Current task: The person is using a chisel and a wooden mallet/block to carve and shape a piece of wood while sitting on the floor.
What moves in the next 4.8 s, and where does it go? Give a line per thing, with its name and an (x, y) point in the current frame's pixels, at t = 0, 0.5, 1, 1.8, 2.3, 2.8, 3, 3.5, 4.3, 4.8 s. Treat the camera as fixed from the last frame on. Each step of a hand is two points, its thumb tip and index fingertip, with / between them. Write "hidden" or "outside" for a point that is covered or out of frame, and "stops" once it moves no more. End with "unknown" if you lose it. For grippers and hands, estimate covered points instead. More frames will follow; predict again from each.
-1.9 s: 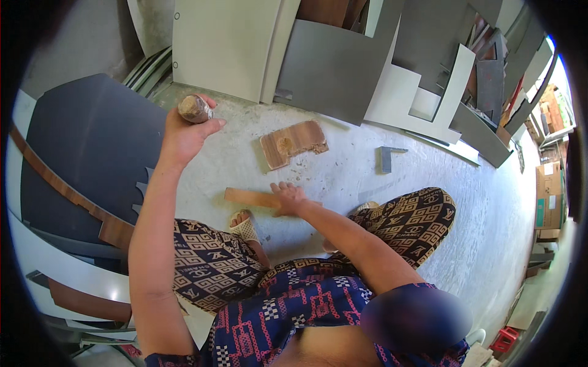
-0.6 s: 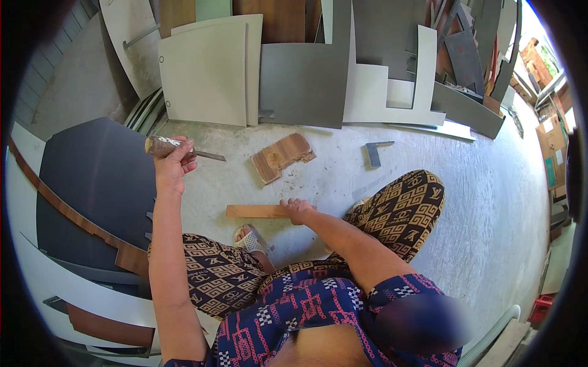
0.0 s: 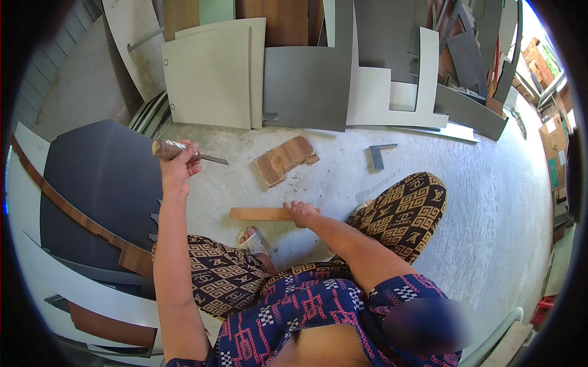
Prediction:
wood-handled chisel: (188, 153) (186, 147) (225, 146) (255, 160) (254, 160) (252, 161) (251, 161) (261, 154) (267, 150) (271, 148)
long light wooden mallet block: (274, 214) (268, 215) (305, 135) (308, 132) (274, 163) (273, 167) (298, 153) (305, 148) (282, 158) (289, 146)
left hand: (196, 144)/(190, 142) (195, 137)/(189, 138) (232, 138)/(226, 142) (266, 157)/(261, 154) (272, 155)/(265, 148) (271, 156)/(264, 149) (259, 156)/(255, 156) (269, 154)/(266, 156) (279, 152)/(271, 142) (284, 151)/(277, 144)
right hand: (297, 218)/(289, 204) (282, 224)/(287, 214) (315, 167)/(321, 154) (324, 179)/(334, 159) (314, 191)/(317, 163) (313, 193)/(316, 166) (321, 185)/(329, 162) (328, 180)/(339, 157) (318, 188)/(324, 166) (319, 182)/(329, 163)

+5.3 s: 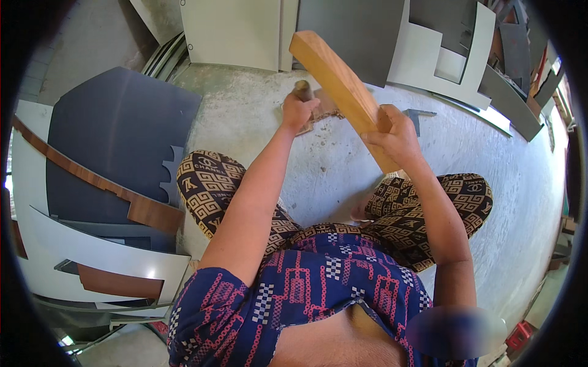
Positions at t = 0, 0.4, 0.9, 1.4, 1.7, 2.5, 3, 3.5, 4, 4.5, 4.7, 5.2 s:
wood-handled chisel: (304, 95) (302, 92) (311, 94) (307, 95) (276, 83) (205, 80) (194, 83) (189, 80) (192, 78) (191, 78) (196, 74) (155, 81)
long light wooden mallet block: (346, 96) (363, 83) (335, 79) (346, 101) (369, 102) (301, 158) (308, 158) stops
left hand: (315, 100)/(310, 98) (314, 97)/(307, 95) (326, 98)/(317, 91) (320, 98)/(313, 93) (292, 80)/(282, 77) (214, 74)/(208, 66) (206, 73)/(201, 68) (200, 70)/(195, 64) (206, 70)/(199, 64) (203, 70)/(198, 63) (204, 69)/(200, 61) (147, 72)/(146, 69)
right hand: (366, 135)/(379, 112) (375, 125)/(390, 106) (368, 133)/(381, 107) (365, 137)/(376, 117) (376, 132)/(389, 117) (326, 172)/(327, 161) (320, 124)/(317, 119) (316, 127)/(317, 128) (318, 110)/(320, 111) (314, 124)/(313, 122) (312, 117)/(314, 117) (202, 285)/(129, 270)

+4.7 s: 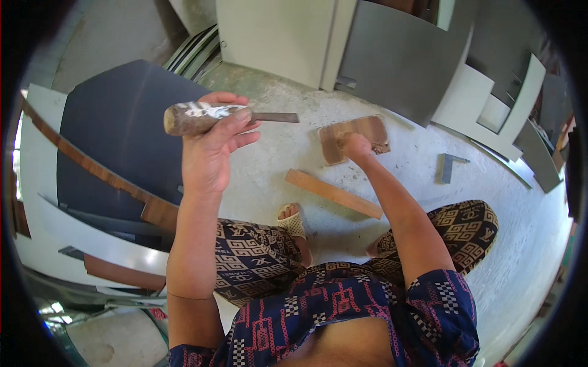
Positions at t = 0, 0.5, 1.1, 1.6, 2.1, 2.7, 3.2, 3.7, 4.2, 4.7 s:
wood-handled chisel: (228, 117) (176, 107) (220, 97) (233, 103) (237, 104) (220, 107) (207, 110) (231, 112) (222, 111) (225, 112)
left hand: (239, 113)/(233, 97) (165, 98)/(165, 89) (213, 83)/(212, 80) (227, 90)/(224, 86) (233, 90)/(230, 87) (235, 83)/(233, 82) (201, 102)/(200, 99) (224, 103)/(221, 96) stops
right hand: (344, 146)/(346, 145) outside unknown

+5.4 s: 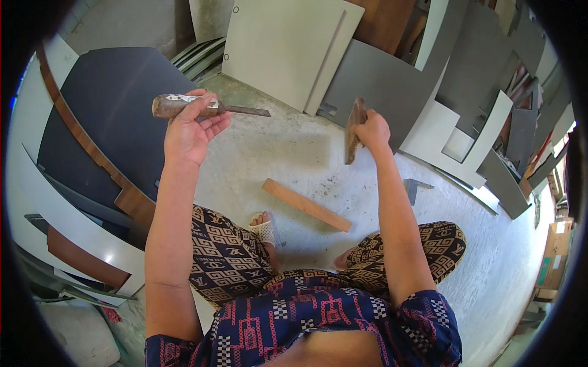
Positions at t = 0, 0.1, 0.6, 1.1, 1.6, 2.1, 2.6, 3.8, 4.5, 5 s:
wood-handled chisel: (207, 107) (213, 105) (216, 110) (219, 109) (221, 113) (240, 109) (262, 111) (321, 145) (322, 146) (314, 146)
long light wooden mallet block: (306, 205) (306, 205) (306, 205) (306, 205) (306, 205) (306, 200) (344, 179) (350, 170) (356, 157) (371, 174)
notched brown wood workpiece: (355, 131) (363, 137) (332, 157) (329, 158) (320, 162) stops
left hand: (206, 95)/(205, 91) (211, 93)/(210, 89) (210, 99)/(209, 94) (215, 98)/(213, 93) (223, 101)/(221, 96) (251, 102)/(243, 98) (277, 110)/(268, 105) (336, 154)/(332, 144) (330, 153)/(330, 141) (322, 148)/(320, 141)
right hand: (356, 128)/(363, 121) (355, 132)/(364, 118) (331, 150)/(342, 136) (346, 171)/(355, 167) (324, 188)/(336, 173) (325, 216)/(329, 196) (344, 202)/(349, 192) (363, 212)/(380, 195) (351, 215)/(371, 200) (363, 207)/(377, 201)

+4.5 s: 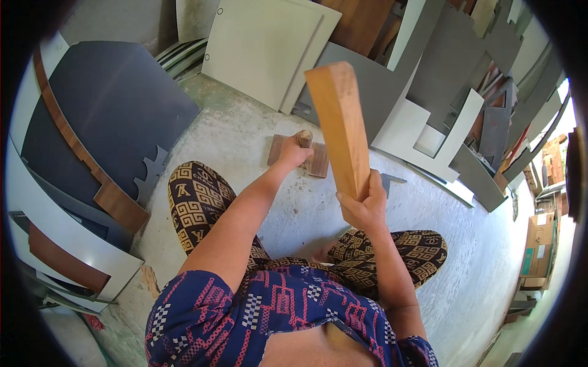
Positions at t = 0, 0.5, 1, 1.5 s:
long light wooden mallet block: (345, 138) (357, 158) (374, 145) (342, 143)
right hand: (340, 195)/(358, 182) (350, 191)/(361, 186) (358, 187)/(373, 181) (342, 196)/(360, 180)

